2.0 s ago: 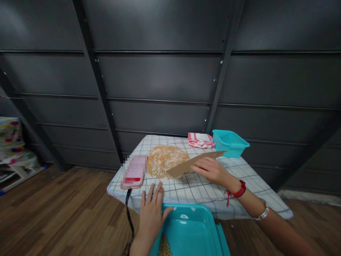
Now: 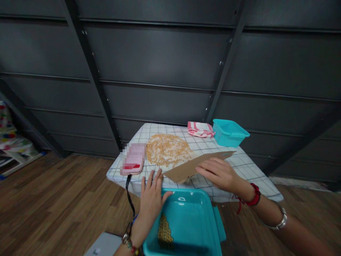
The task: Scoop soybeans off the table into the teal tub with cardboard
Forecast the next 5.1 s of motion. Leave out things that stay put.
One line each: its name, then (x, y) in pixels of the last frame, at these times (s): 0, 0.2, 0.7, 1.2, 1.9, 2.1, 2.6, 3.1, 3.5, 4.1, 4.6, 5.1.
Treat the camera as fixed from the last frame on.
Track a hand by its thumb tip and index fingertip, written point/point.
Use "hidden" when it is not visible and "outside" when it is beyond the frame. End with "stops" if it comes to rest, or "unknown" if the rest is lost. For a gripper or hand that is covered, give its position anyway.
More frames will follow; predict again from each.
brown cardboard piece: (196, 166) (199, 164) (206, 168) (206, 159) (201, 169) (201, 170) (204, 175) (208, 171) (210, 172) (210, 171) (208, 172) (211, 166)
right hand: (206, 171)/(196, 172) (214, 168)/(200, 166) (220, 170)/(204, 168) (214, 162)/(200, 159) (211, 173)/(200, 172) (211, 180)/(201, 178) (218, 183)/(207, 182) (222, 175)/(209, 175) (222, 178)/(211, 177) (220, 178)/(211, 178) (222, 180)/(211, 179) (222, 173)/(212, 172)

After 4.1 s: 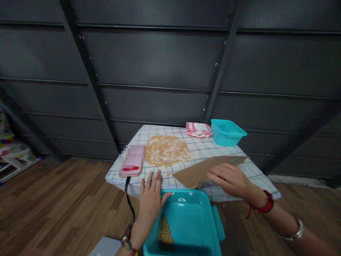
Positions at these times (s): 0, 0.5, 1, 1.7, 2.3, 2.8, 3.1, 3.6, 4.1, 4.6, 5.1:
brown cardboard piece: (206, 171) (204, 172) (206, 166) (204, 166) (202, 174) (206, 177) (211, 189) (199, 171) (199, 173) (207, 186) (211, 158)
right hand: (216, 177)/(207, 178) (217, 178)/(207, 178) (217, 172)/(207, 171) (216, 171)/(204, 170) (214, 182)/(204, 181) (219, 187)/(208, 185) (236, 203)/(220, 201) (209, 181)/(198, 179) (209, 183)/(199, 180) (226, 199)/(214, 197) (221, 164)/(208, 161)

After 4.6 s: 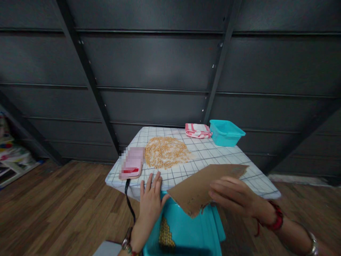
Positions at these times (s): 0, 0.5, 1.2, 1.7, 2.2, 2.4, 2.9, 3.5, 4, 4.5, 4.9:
brown cardboard piece: (205, 186) (208, 158) (197, 158) (200, 155) (204, 150) (200, 150) (217, 155) (220, 158) (224, 162) (224, 164) (227, 166)
right hand: (222, 198)/(211, 196) (218, 164)/(205, 162) (205, 164)/(195, 162) (210, 165)/(199, 162) (210, 157)/(200, 155) (207, 156)/(197, 155) (225, 160)/(213, 158) (229, 161)/(217, 160) (233, 168)/(220, 163) (234, 169)/(220, 164) (238, 171)/(224, 166)

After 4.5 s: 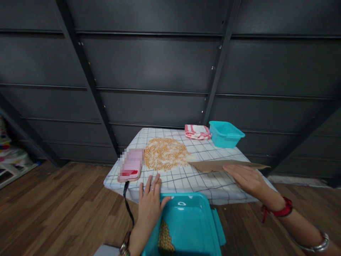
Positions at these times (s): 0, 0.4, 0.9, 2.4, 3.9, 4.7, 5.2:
brown cardboard piece: (224, 166) (227, 168) (223, 161) (220, 168) (221, 171) (224, 173) (228, 178)
right hand: (235, 172)/(221, 167) (239, 174)/(225, 169) (232, 166)/(218, 162) (231, 174)/(217, 170) (237, 176)/(223, 176) (236, 177)/(221, 176) (243, 182)/(227, 181)

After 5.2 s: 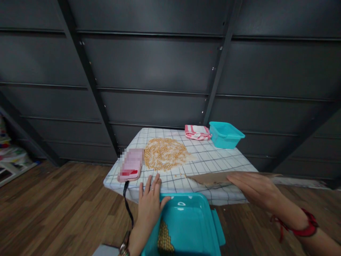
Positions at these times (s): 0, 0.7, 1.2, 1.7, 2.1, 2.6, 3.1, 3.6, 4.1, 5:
brown cardboard piece: (228, 178) (219, 169) (216, 168) (220, 172) (214, 178) (198, 173) (221, 177) (218, 196) (200, 173) (213, 186)
right hand: (242, 181)/(227, 180) (226, 175)/(212, 171) (222, 174)/(210, 172) (232, 179)/(218, 177) (229, 187)/(216, 184) (212, 181)/(201, 180) (233, 184)/(220, 181) (247, 211)/(226, 206) (215, 180)/(202, 178) (239, 192)/(218, 187)

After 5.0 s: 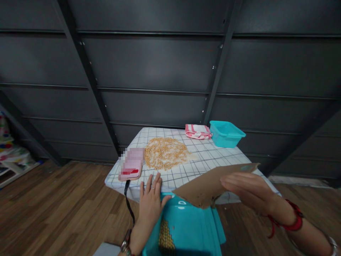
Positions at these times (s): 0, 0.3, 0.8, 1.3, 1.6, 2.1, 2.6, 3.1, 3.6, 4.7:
brown cardboard piece: (213, 185) (214, 178) (215, 178) (216, 160) (209, 157) (209, 155) (208, 153) (210, 153) (211, 154) (202, 160)
right hand: (240, 191)/(218, 186) (236, 182)/(220, 181) (235, 183)/(221, 180) (224, 166)/(213, 163) (214, 159)/(205, 158) (214, 157)/(204, 155) (214, 157)/(205, 156) (215, 156)/(205, 155) (216, 155)/(206, 154) (207, 163)/(198, 163)

